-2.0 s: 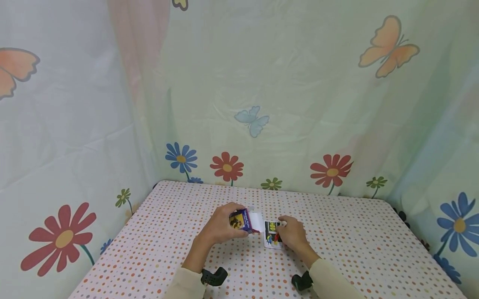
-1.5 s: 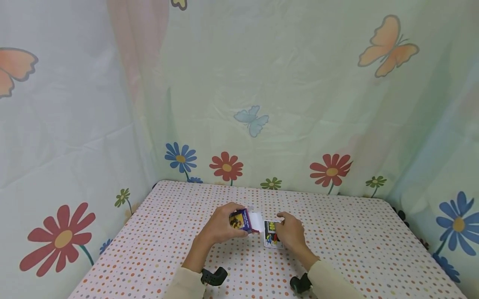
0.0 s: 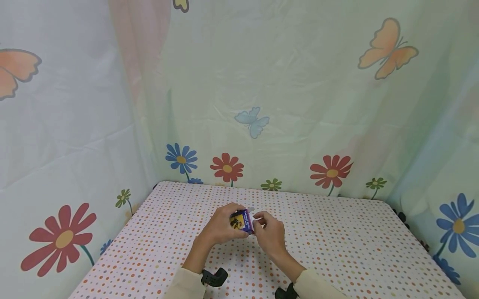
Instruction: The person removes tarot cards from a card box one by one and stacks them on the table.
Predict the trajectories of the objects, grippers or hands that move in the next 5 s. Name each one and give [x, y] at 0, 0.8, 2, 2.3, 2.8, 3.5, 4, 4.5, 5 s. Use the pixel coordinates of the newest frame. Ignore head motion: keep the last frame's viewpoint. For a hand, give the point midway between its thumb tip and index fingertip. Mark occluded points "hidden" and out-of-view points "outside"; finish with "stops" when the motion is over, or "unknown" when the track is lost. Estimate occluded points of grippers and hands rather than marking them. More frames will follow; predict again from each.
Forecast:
white tarot card with blue figure and red wings: hidden hidden [252, 219] [254, 220] [257, 221] [262, 221] stops
right hand: [265, 219] [261, 221] [263, 225] [264, 223] [270, 219] [281, 219] [288, 213] [285, 210] [279, 209]

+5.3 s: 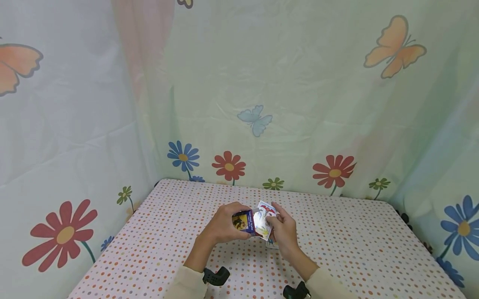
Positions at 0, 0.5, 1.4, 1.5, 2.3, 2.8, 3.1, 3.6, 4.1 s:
white tarot card with blue figure and red wings: [265, 220] [263, 219] [267, 219] [268, 219] [277, 220] [277, 222] [277, 227] [275, 232] [275, 234]
right hand: [280, 209] [279, 211] [285, 212] [286, 212] [296, 211] [295, 214] [293, 217] [289, 223] [289, 228]

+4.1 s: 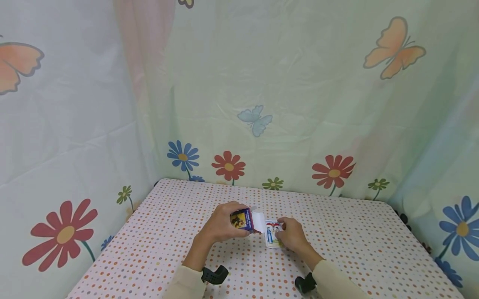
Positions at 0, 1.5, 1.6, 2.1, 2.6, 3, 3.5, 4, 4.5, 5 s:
blue tarot card with yellow details: hidden hidden hidden hidden hidden [253, 219] [257, 220] [258, 222] [261, 222] [266, 223]
right hand: [288, 228] [282, 220] [280, 219] [270, 219] [265, 221] [266, 225] [268, 225] [273, 225] [281, 226] [287, 223]

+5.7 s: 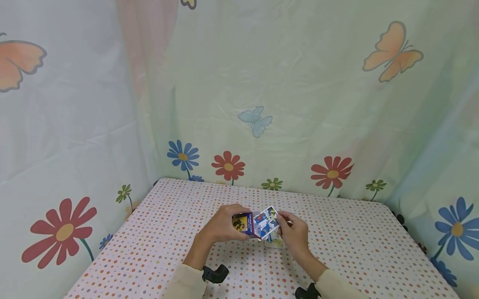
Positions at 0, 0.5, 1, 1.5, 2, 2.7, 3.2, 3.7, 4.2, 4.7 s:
blue tarot card with yellow details: [266, 223] [265, 219] [264, 217] [265, 217] [273, 219] [276, 229] [274, 231] [272, 233] stops
right hand: [288, 214] [282, 211] [279, 214] [282, 213] [291, 213] [293, 219] [289, 223] [288, 225] [287, 221] [277, 224]

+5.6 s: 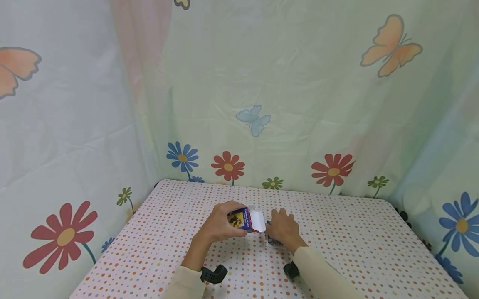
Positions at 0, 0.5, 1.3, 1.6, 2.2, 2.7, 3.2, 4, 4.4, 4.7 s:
right hand: [281, 221] [280, 222] [279, 221] [279, 221] [277, 225] [278, 226] [276, 215] [282, 213] [273, 217] [268, 219]

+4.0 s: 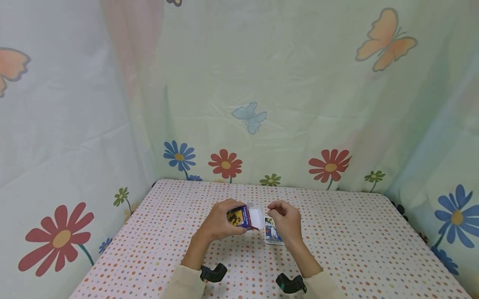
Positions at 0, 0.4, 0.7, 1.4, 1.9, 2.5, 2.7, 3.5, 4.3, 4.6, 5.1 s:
tarot card with red-orange figure: hidden hidden hidden hidden [255, 213] [256, 216] [256, 217] [259, 215] [262, 214] stops
right hand: [280, 210] [270, 214] [266, 216] [266, 218] [268, 218] [270, 217] [271, 217] [280, 214] [286, 210] stops

